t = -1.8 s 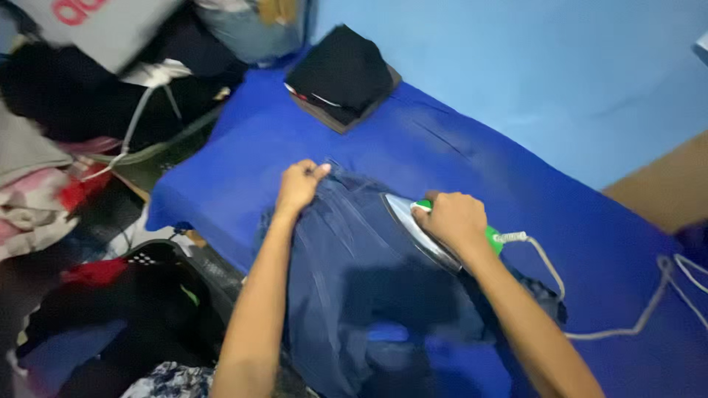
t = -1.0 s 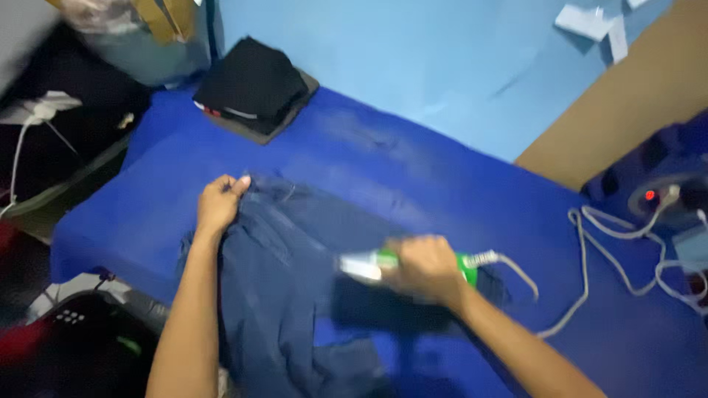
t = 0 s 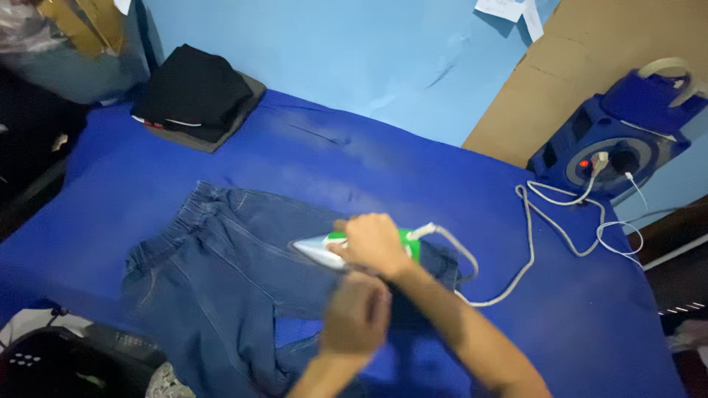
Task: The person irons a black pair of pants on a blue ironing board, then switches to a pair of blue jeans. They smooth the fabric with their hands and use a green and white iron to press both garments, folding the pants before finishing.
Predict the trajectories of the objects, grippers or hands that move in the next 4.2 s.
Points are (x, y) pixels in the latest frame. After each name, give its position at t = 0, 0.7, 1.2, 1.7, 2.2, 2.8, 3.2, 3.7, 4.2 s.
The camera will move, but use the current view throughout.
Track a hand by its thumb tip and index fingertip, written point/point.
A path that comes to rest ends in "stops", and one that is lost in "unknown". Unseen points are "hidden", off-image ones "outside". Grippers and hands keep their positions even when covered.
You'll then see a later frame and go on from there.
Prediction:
green and white iron: (356, 250) (394, 228) (391, 266) (397, 296) (325, 270) (289, 276) (272, 260) (305, 223) (277, 228)
left hand: (382, 290)/(379, 291) (470, 330)/(472, 317) (484, 363)/(478, 346) (282, 260)/(263, 241) (237, 251)/(217, 240) (184, 237)/(161, 222) (182, 238)/(156, 223) (240, 234)/(229, 214) (227, 238)/(194, 224)
right hand: (330, 250)/(339, 232) (375, 237)/(378, 221) (369, 272)/(372, 252) (367, 301)/(373, 278) (286, 259)/(303, 240) (245, 267)/(259, 247) (227, 251)/(240, 230) (266, 213)/(280, 196) (240, 221)/(254, 203)

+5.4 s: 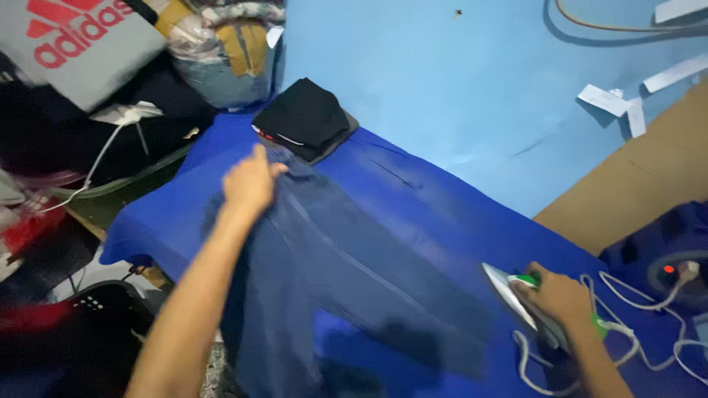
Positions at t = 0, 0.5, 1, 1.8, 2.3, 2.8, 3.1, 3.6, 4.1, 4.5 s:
green and white iron: (540, 306) (549, 313) (528, 295) (389, 303) (444, 290) (394, 257) (381, 278) (469, 291) (392, 294) (367, 257)
blue jeans: (315, 271) (293, 258) stops
left hand: (284, 167)/(257, 157) (436, 341)/(441, 321) (460, 359)/(461, 343) (306, 291)/(312, 276) (303, 292)/(309, 282) (300, 295)/(302, 277) (305, 279)/(302, 260) (383, 256)/(361, 229) (312, 210)/(300, 184) (305, 203)/(292, 185)
right hand: (510, 281)/(527, 274) (522, 291)/(541, 287) (503, 269)/(520, 263) (361, 294)/(370, 275) (417, 281)/(428, 267) (367, 253)/(377, 237) (353, 269)/(363, 255) (440, 274)/(454, 263) (366, 289)/(377, 271) (336, 251)/(350, 236)

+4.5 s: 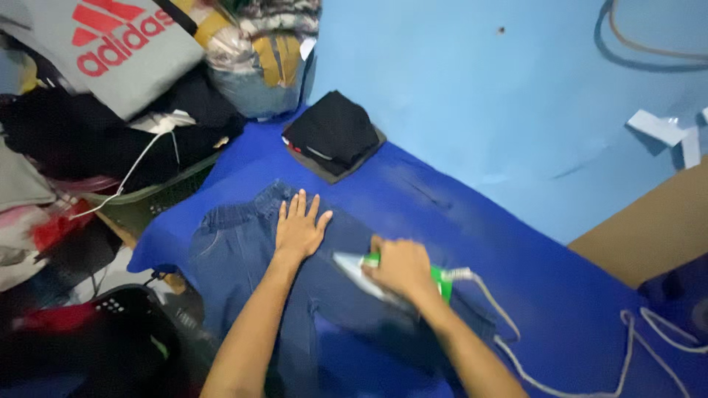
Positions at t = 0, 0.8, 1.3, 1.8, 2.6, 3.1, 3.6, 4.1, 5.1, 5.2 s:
green and white iron: (393, 279) (533, 331) (562, 350) stops
blue jeans: (315, 282) (315, 282) (303, 284) (286, 283) hidden (592, 331) (617, 330) (435, 250) (385, 296) (378, 302)
left hand: (327, 214)/(314, 194) (256, 185)/(260, 179) (223, 223)/(199, 225) (225, 172)/(216, 174) unknown
right hand: (360, 269)/(375, 253) (508, 296)/(526, 281) (338, 206)/(356, 189) (293, 154)/(311, 149) unknown

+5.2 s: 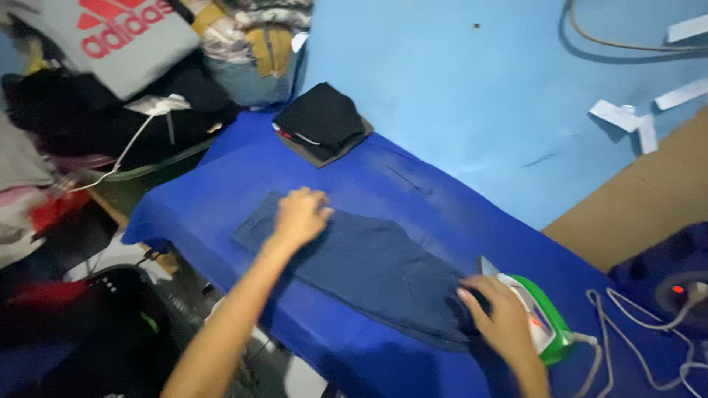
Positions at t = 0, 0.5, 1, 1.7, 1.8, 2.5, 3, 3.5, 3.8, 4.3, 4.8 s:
green and white iron: (528, 313) (528, 313) (528, 313) (528, 313) (528, 313) (531, 306) (504, 250) (340, 233) (327, 251) (314, 217) (300, 204)
left hand: (329, 213)/(321, 204) (415, 231)/(399, 224) (412, 243)/(399, 228) (410, 232)/(408, 223) (410, 228)/(410, 222) (277, 212)/(264, 206) (306, 192)/(297, 189) (303, 189)/(297, 190) (302, 187)/(298, 187) (281, 183)/(275, 177) (263, 224)/(257, 232)
right hand: (462, 296)/(466, 287) (444, 313)/(451, 283) (440, 311)/(453, 278) (439, 309)/(451, 276) (439, 309)/(451, 276) (517, 287)/(528, 276) (498, 236)/(508, 222) (317, 228)/(330, 215) (305, 247)/(314, 231) (309, 234)/(309, 216) (300, 227)/(297, 211)

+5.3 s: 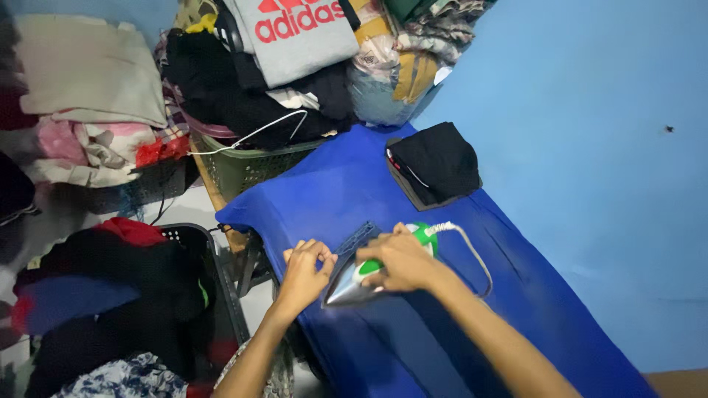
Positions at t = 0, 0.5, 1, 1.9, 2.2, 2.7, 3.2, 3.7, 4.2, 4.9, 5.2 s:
green and white iron: (382, 265) (383, 275) (399, 278) (430, 273) (427, 270) (422, 304) (395, 298) (424, 264) (478, 333) (470, 316) (455, 283)
left hand: (336, 256)/(328, 260) (333, 257)/(325, 261) (331, 254)/(323, 258) (375, 221)/(365, 220) (376, 221)/(364, 221) (375, 218)/(366, 217) (373, 218)/(364, 216) (388, 220)/(384, 219) (397, 265)/(394, 246) (399, 261)/(397, 239) (386, 241)/(378, 224)
right hand: (370, 286)/(367, 264) (371, 298)/(368, 275) (379, 287)/(383, 271) (403, 249)/(417, 245) (403, 248)/(416, 243) (392, 290)/(407, 279) (374, 314)/(382, 294) (392, 258)/(403, 245) (447, 300)/(459, 292) (441, 302)/(454, 292) (428, 260)/(441, 254)

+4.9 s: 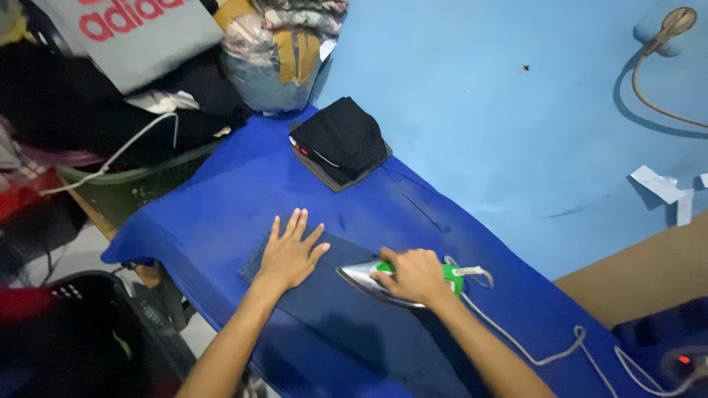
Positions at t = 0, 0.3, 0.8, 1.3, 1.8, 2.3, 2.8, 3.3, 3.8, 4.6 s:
green and white iron: (400, 281) (380, 253) (350, 247) (345, 315) (304, 281) (315, 272) (442, 353) (438, 372) (423, 281) (382, 262)
left hand: (327, 247)/(320, 225) (308, 231)/(298, 215) (294, 220)/(282, 220) (302, 218)/(290, 217) (298, 216)/(288, 213) (306, 203)/(304, 202) (320, 251)/(317, 233) (319, 260)/(319, 235) (317, 258)/(317, 236) (312, 250)/(311, 227)
right hand: (375, 275)/(387, 260) (353, 238)/(366, 228) (320, 240)/(333, 226) (312, 309)/(324, 286) (275, 295)/(284, 270) (290, 288)/(297, 267) (407, 355)/(414, 327) (402, 377)/(413, 348) (395, 256)/(413, 251) (352, 249)/(368, 240)

